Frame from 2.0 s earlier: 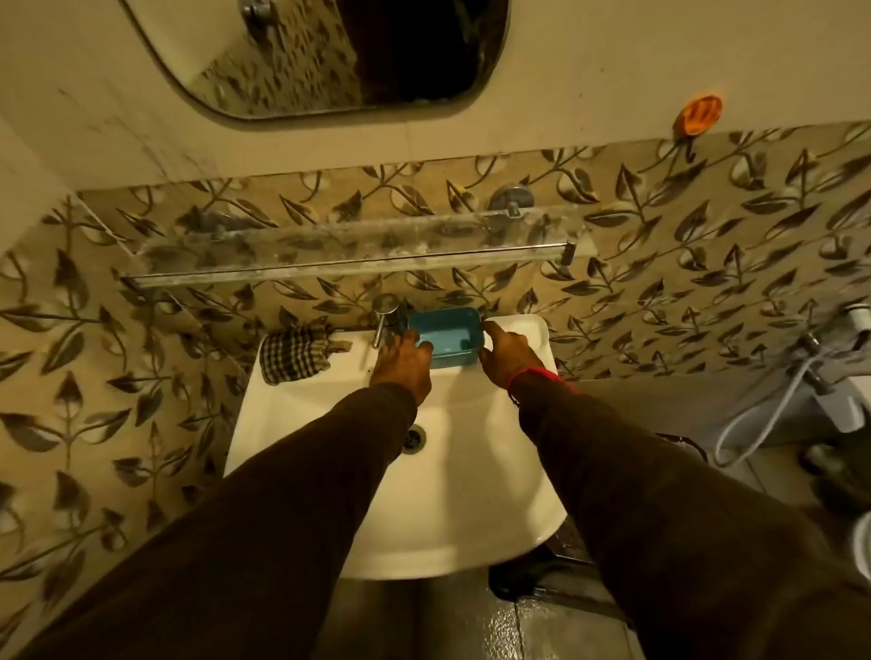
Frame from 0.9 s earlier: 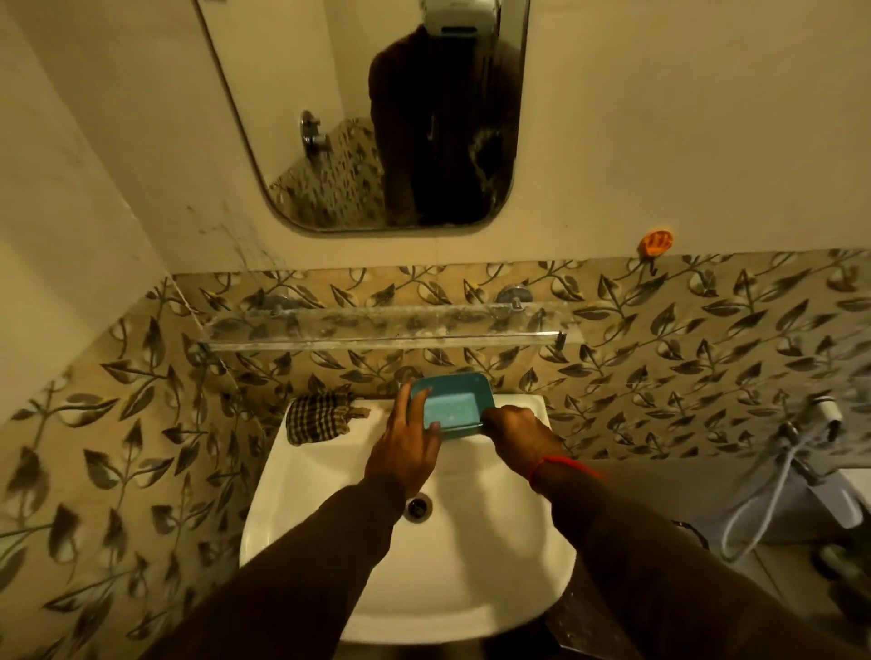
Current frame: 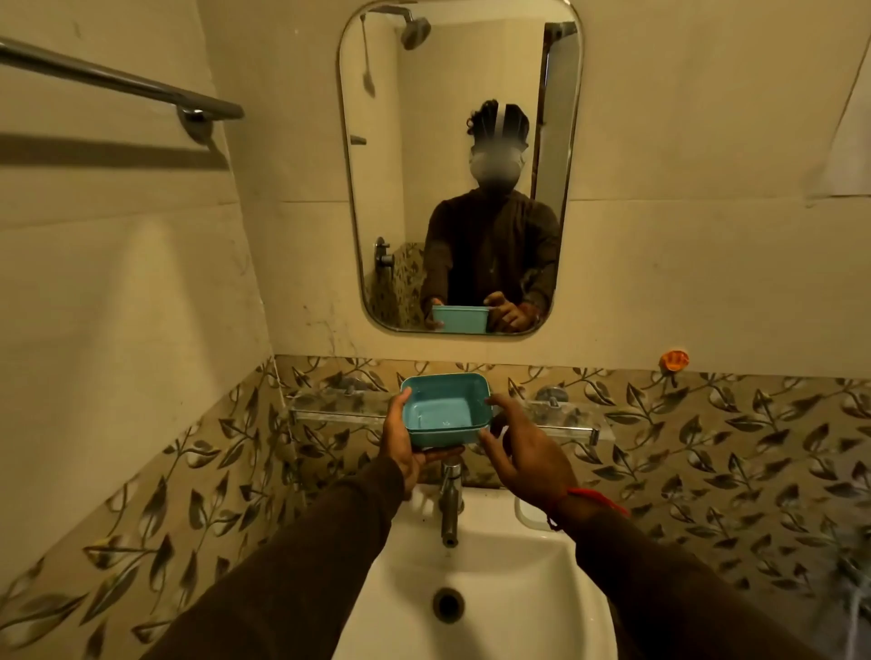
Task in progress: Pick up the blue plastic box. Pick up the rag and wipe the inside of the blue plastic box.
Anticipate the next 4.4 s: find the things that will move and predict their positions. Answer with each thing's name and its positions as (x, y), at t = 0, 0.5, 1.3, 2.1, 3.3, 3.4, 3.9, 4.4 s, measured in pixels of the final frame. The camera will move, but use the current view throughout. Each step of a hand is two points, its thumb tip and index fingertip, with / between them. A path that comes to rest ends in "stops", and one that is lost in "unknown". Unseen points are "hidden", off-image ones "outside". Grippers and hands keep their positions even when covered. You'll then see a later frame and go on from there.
blue plastic box: (446, 410) (443, 427) (287, 486) (270, 476) (286, 443) (295, 438) (381, 367) (450, 330)
checkered rag: (366, 495) (366, 495) (366, 495) (356, 496) (373, 478) (380, 480) (464, 378) (517, 307)
left hand: (412, 392)/(440, 405) (408, 410)/(436, 423) (250, 475)/(282, 479) (229, 468)/(264, 467) (242, 434)/(274, 433) (250, 429)/(280, 428) (347, 363)/(367, 368) (421, 309)/(439, 320)
right hand: (480, 432)/(485, 397) (500, 398)/(493, 393) (379, 449)/(373, 454) (364, 499)/(368, 478) (384, 456)/(382, 462) (395, 458)/(387, 464) (483, 355)/(460, 348) (545, 277)/(520, 273)

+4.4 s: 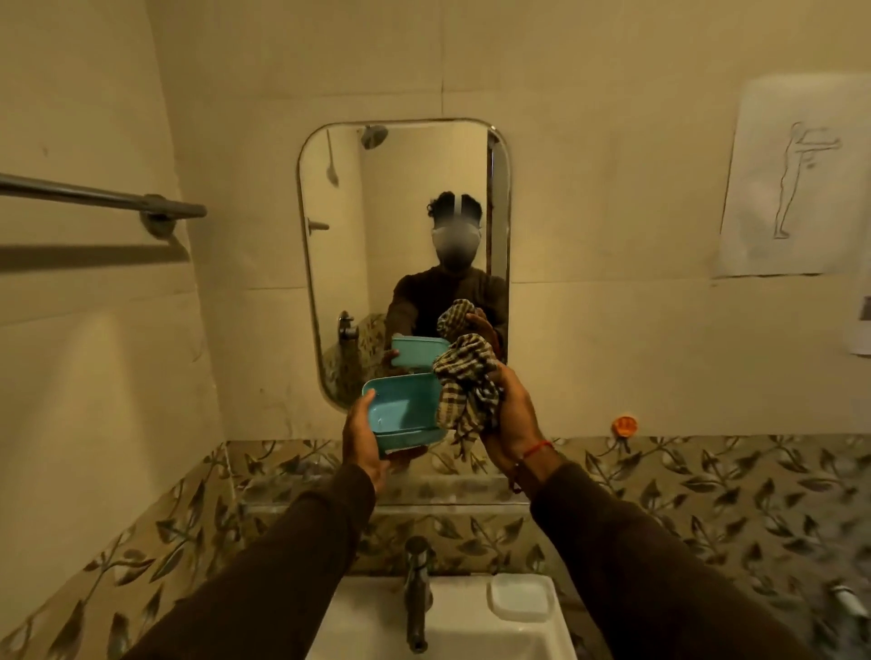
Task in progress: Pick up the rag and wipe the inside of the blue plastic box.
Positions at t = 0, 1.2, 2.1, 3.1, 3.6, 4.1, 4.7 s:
blue plastic box: (406, 411) (451, 413) (449, 419) (447, 409) (451, 417) (449, 408) (479, 439)
checkered rag: (468, 386) (431, 400) (426, 403) (459, 401) (435, 428) (504, 378) (512, 369)
left hand: (375, 393)/(394, 402) (420, 381)/(434, 386) (418, 377)/(448, 392) (419, 379)/(437, 384) (427, 383)/(443, 386) (400, 393)/(437, 394) (456, 413)/(499, 436)
right hand: (488, 361)/(467, 355) (431, 417)/(417, 381) (439, 434)/(418, 408) (466, 395)/(467, 386) (464, 435)/(424, 428) (524, 373)/(509, 342) (525, 376)/(521, 346)

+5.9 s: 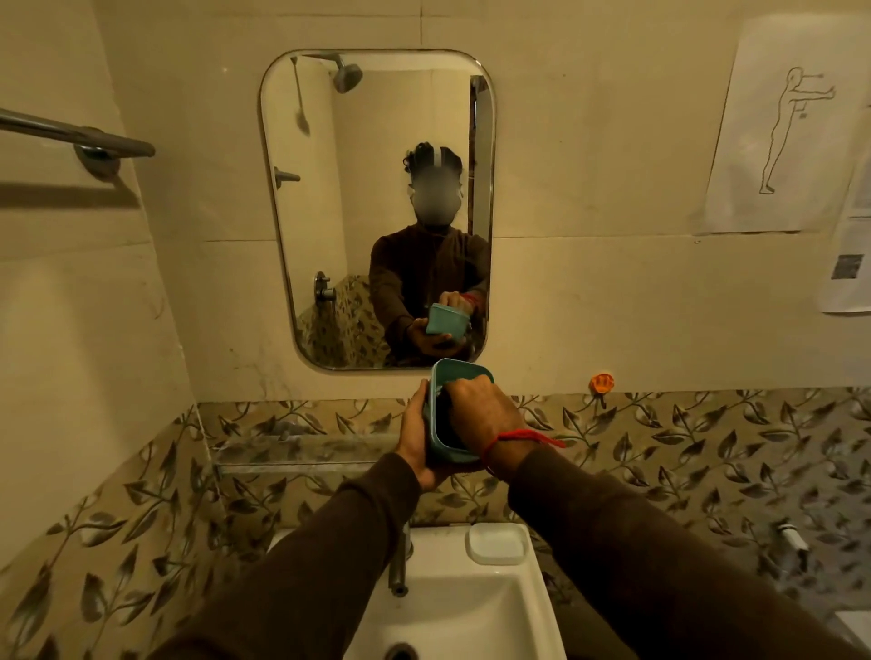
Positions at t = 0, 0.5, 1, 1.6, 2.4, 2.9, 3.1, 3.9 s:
blue plastic box: (457, 411) (452, 419) (468, 419) (442, 434) (445, 427) (452, 432) (458, 435) (449, 423)
checkered rag: (446, 415) (439, 452) (466, 428) (463, 440) (429, 414) (454, 433) (461, 438) (439, 442)
left hand: (431, 380)/(473, 395) (428, 382)/(466, 402) (443, 383)/(485, 399) (415, 404)/(464, 420) (428, 406)/(466, 425) (453, 395)/(468, 439) (463, 392)/(471, 434) (438, 387)/(464, 414)
right hand: (455, 406)/(450, 396) (454, 463)/(421, 444) (461, 424)/(457, 389) (480, 420)/(454, 412) (444, 424)/(425, 401) (460, 423)/(460, 403) (468, 437)/(473, 424) (432, 422)/(422, 419)

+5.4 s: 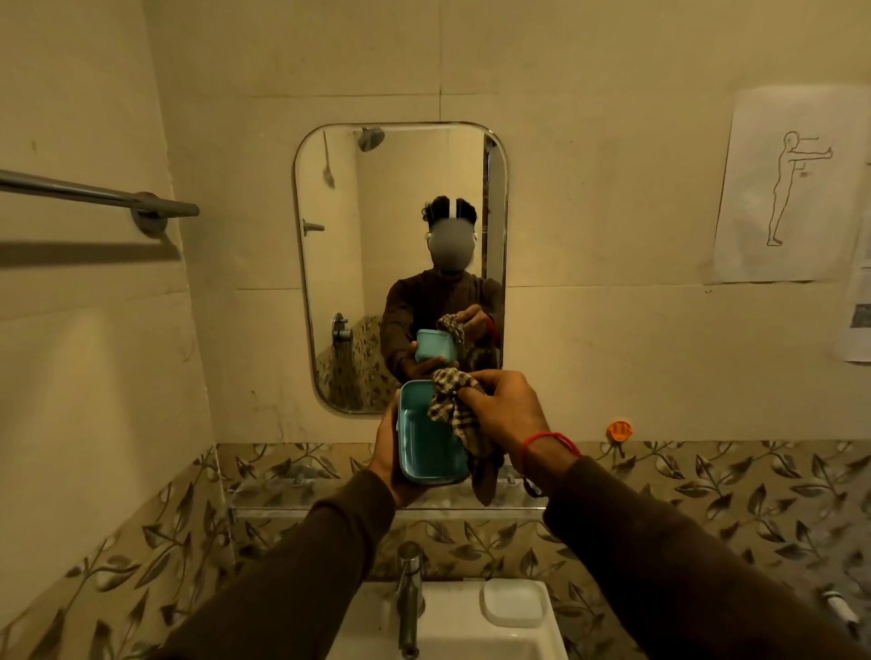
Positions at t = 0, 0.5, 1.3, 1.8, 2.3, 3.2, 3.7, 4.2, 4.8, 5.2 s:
blue plastic box: (433, 431) (449, 378) (442, 412) (432, 438) (441, 440) (444, 437) (438, 443) (447, 461) (458, 453) (463, 456)
checkered rag: (460, 411) (443, 351) (432, 440) (426, 448) (435, 439) (435, 468) (435, 447) (443, 466) (450, 425) (478, 460)
left hand: (409, 395)/(453, 404) (416, 345)/(454, 357) (409, 368)/(454, 386) (396, 395)/(445, 409) (414, 396)/(465, 418) (406, 395)/(456, 415) (406, 402)/(460, 416) (420, 418)/(468, 444) (425, 410)/(481, 443) (424, 408)/(466, 428)
right hand: (459, 384)/(455, 377) (442, 371)/(432, 347) (450, 440)/(414, 434) (426, 437)/(399, 423) (446, 449)/(442, 414) (432, 465)/(427, 453) (425, 412)/(422, 414) (430, 437)/(427, 420) (437, 405)/(447, 377) (474, 435)/(471, 397)

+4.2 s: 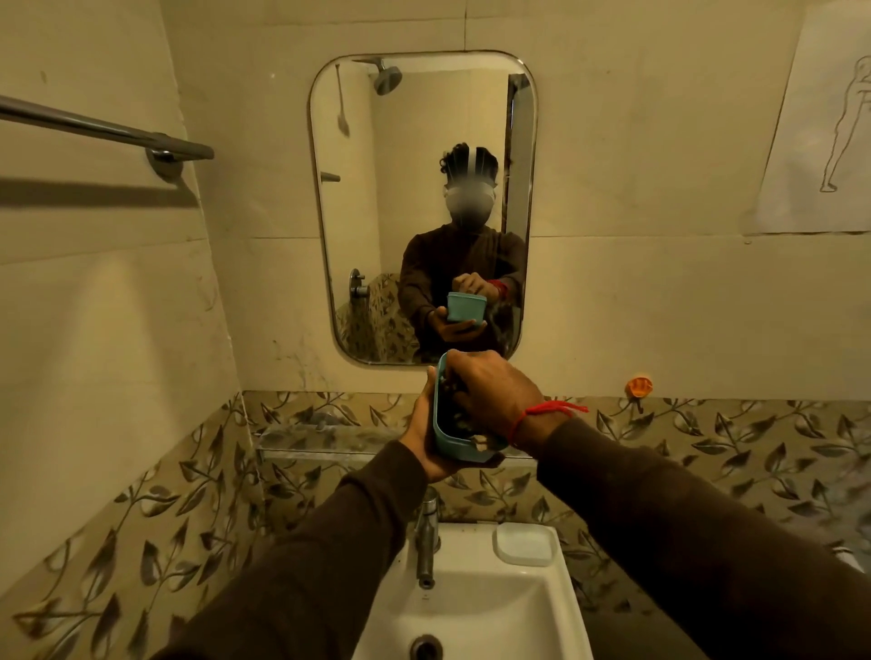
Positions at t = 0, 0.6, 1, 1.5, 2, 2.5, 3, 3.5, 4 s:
checkered rag: (463, 412) (471, 374) (497, 408) (478, 428) (469, 398) (451, 403) (461, 432) (478, 420) (474, 431)
left hand: (440, 367)/(487, 394) (445, 359)/(501, 392) (445, 357)/(485, 378) (437, 351)/(474, 371) (436, 358)/(484, 372) (430, 370)/(476, 378) (427, 377)/(482, 396) (448, 374)/(495, 407) (437, 364)/(484, 386)
right hand: (450, 385)/(447, 368) (458, 353)/(468, 325) (494, 384)/(493, 347) (485, 435)/(478, 419) (455, 364)/(457, 361) (444, 380)/(437, 368) (467, 424)/(444, 424) (486, 409)/(466, 383) (467, 446)/(470, 432)

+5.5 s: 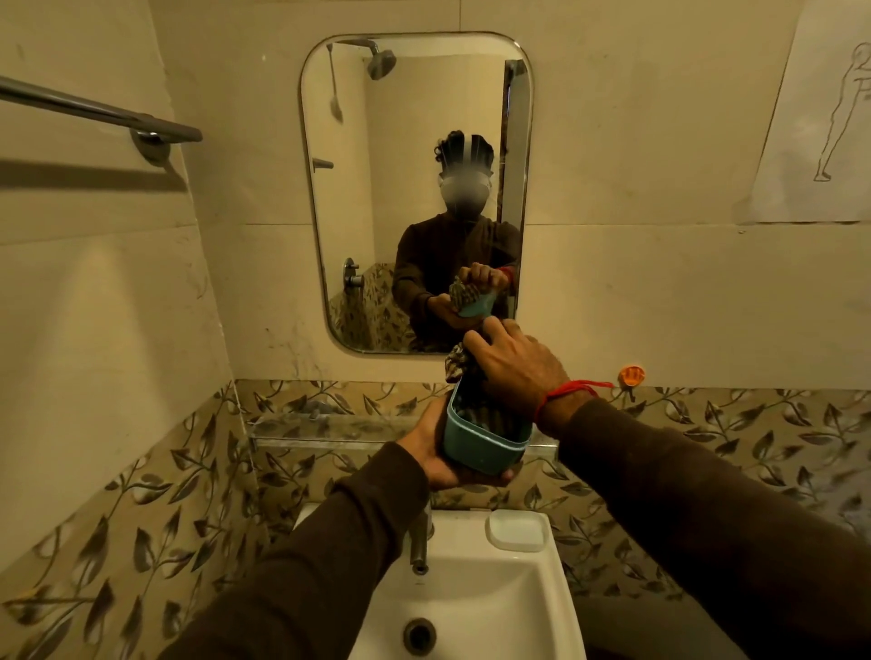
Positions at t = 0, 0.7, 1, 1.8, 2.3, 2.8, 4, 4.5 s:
blue plastic box: (486, 420) (496, 412) (498, 426) (501, 450) (496, 422) (485, 446) (505, 448) (485, 432)
checkered rag: (475, 388) (503, 405) (502, 414) (508, 450) (503, 432) (499, 449) (509, 458) (480, 418)
left hand: (475, 382)/(519, 423) (476, 410)/(475, 396) (466, 420)/(470, 426) (478, 423)/(475, 424) (482, 419)/(484, 394) (474, 431)/(477, 434) (480, 411)/(486, 417) (450, 350)/(466, 384)
right hand: (475, 370)/(466, 334) (507, 389)/(511, 371) (500, 401)/(502, 389) (486, 400)/(489, 385) (502, 384)/(501, 358) (491, 404)/(484, 373) (485, 400)/(471, 354) (473, 365)/(467, 347)

